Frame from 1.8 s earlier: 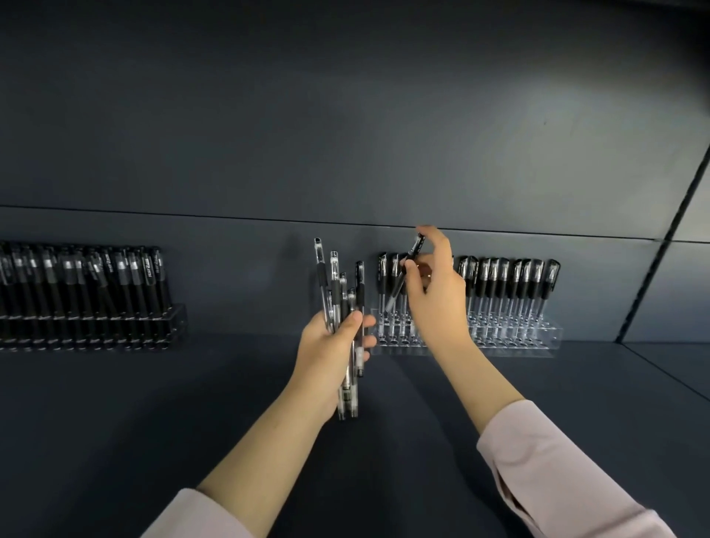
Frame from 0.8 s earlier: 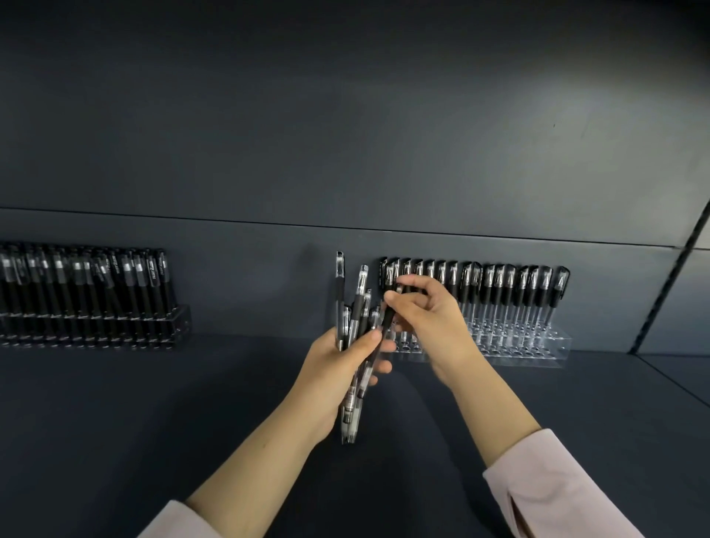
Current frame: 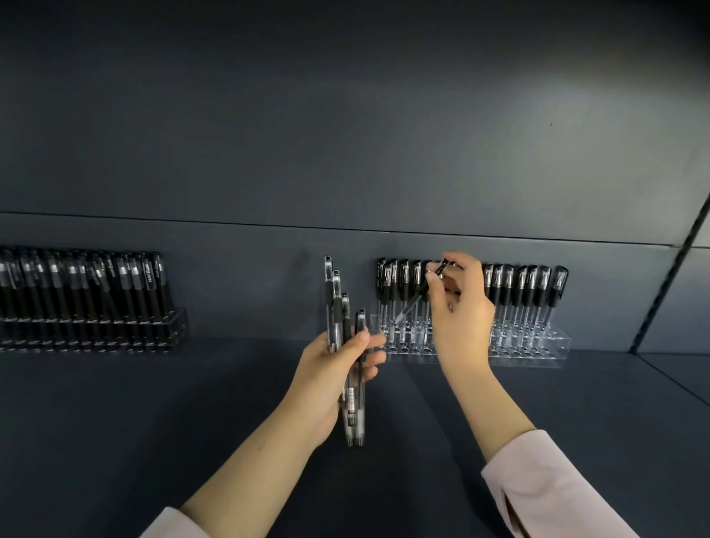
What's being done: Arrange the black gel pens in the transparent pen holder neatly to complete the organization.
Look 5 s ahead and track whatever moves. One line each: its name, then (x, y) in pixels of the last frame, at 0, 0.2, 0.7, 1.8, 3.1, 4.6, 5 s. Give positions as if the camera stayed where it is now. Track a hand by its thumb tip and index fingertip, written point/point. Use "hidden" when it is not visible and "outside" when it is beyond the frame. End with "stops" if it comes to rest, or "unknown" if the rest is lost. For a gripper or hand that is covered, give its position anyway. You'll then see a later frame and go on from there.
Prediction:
bunch of black gel pens: (347, 353) (346, 354) (353, 352) (362, 352) (365, 351) (342, 344) (344, 344)
black gel pen: (422, 292) (407, 301) (396, 306) hidden hidden hidden hidden
black gel pen: hidden hidden hidden (380, 359) (409, 304) stops
black gel pen: hidden hidden hidden hidden hidden (458, 283) (439, 295)
left hand: (367, 333)/(371, 332) (370, 332)/(371, 331) (370, 346)/(377, 336) (379, 338)/(395, 333) (381, 340)/(398, 329) (359, 328)/(367, 324) (360, 329)/(368, 324)
right hand: (435, 275)/(442, 255) (412, 281)/(414, 260) (392, 296)/(400, 256) (380, 310)/(379, 299) (414, 284)/(416, 257) (486, 261)/(495, 251) (456, 268)/(454, 253)

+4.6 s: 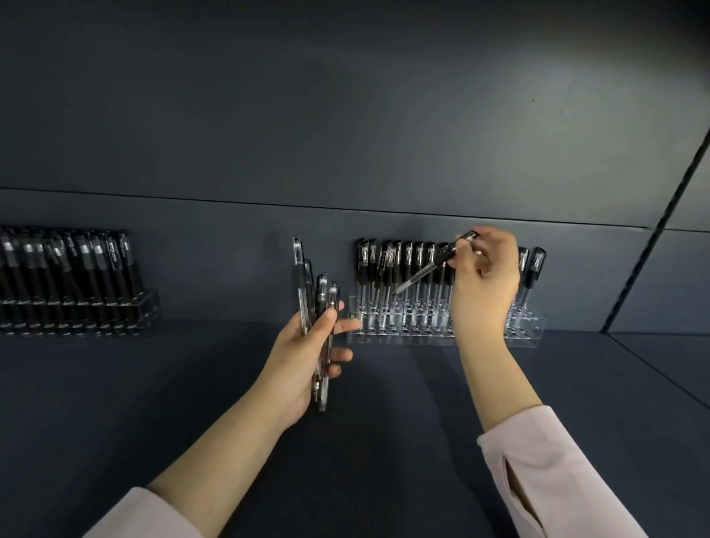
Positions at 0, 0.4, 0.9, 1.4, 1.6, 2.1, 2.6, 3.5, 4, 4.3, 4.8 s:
bunch of black gel pens: (317, 325) (320, 325) (321, 324) (323, 326) (325, 323) (320, 317) (318, 321) (323, 325) (325, 326) (330, 325) (344, 313)
black gel pen: (435, 263) (416, 275) (399, 283) (399, 287) hidden hidden hidden hidden hidden hidden hidden
black gel pen: hidden hidden hidden hidden (337, 338) (362, 310) (450, 267) (413, 287) (416, 288) (414, 287) hidden
left hand: (335, 309)/(343, 305) (336, 309)/(345, 305) (341, 310)/(349, 308) (342, 309)/(348, 317) (343, 307)/(350, 313) (341, 310)/(351, 311) (338, 315)/(347, 318) (337, 316)/(350, 322) (338, 314)/(352, 324) (339, 320)/(352, 318) (358, 319)/(367, 321)
right hand: (464, 241)/(473, 231) (433, 248)/(432, 233) (403, 270)/(409, 229) (399, 270)/(411, 228) (368, 271)/(358, 272) (389, 269)/(389, 259) (474, 241)/(478, 230) (419, 264)/(416, 228) (425, 266)/(424, 235) (420, 260)/(419, 238) (373, 289)/(370, 284)

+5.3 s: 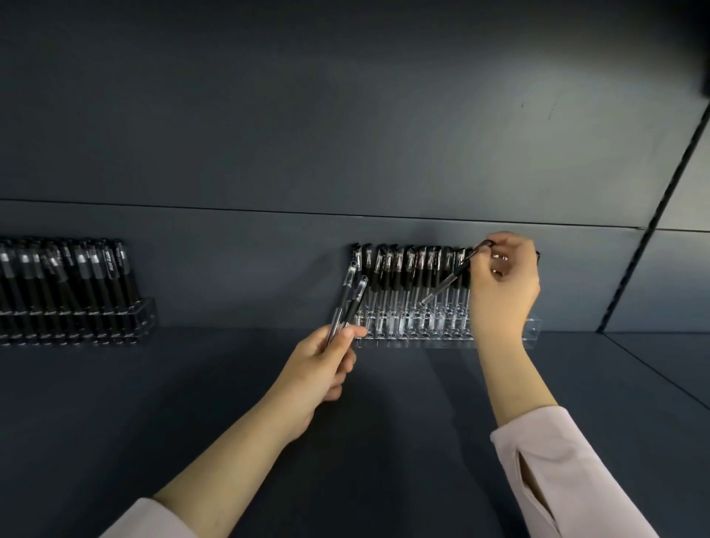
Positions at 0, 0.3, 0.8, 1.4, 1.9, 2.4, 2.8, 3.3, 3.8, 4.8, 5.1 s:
black gel pen: (456, 273) (436, 277) (423, 291) hidden hidden hidden hidden hidden hidden hidden hidden
black gel pen: hidden hidden hidden (345, 315) (385, 292) (456, 273) (435, 288) (431, 291) hidden hidden hidden
black gel pen: hidden hidden hidden hidden (346, 311) (341, 310) (340, 312) (349, 305) (398, 295) (450, 285) (445, 290)
left hand: (349, 327)/(365, 328) (349, 325)/(365, 328) (342, 321)/(361, 329) (344, 320)/(361, 332) (350, 322)/(368, 336) (338, 323)/(347, 336) (334, 332)/(347, 335) (336, 318)/(356, 330) (381, 310)/(398, 321) (380, 331)/(380, 310) (382, 330)/(381, 309)
right hand: (487, 249)/(490, 238) (453, 249)/(449, 238) (423, 277)/(431, 239) (362, 288)/(359, 281) (409, 261)/(422, 251) (470, 250)/(480, 238) (438, 265)/(441, 242) (430, 275)/(435, 247) (416, 270)/(412, 272) (453, 259)/(454, 243) (448, 268)/(453, 238)

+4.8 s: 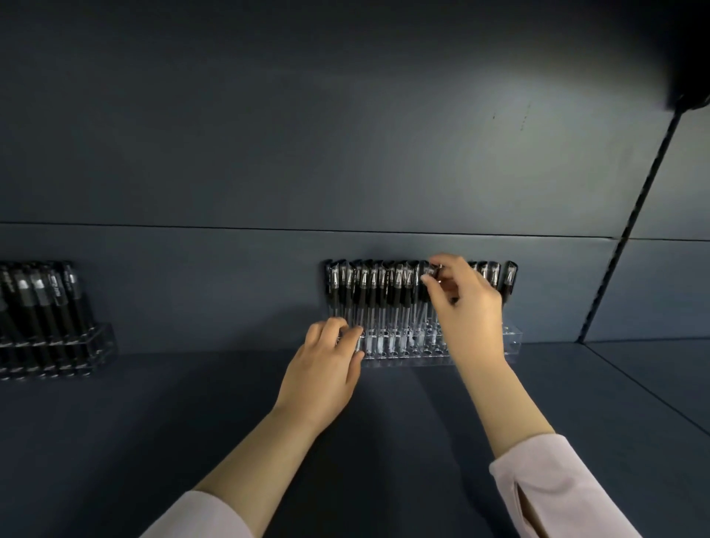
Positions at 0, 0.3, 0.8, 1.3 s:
right hand: (429, 275)/(430, 258) (425, 283)/(429, 252) (416, 289)/(426, 254) (420, 288)/(436, 251)

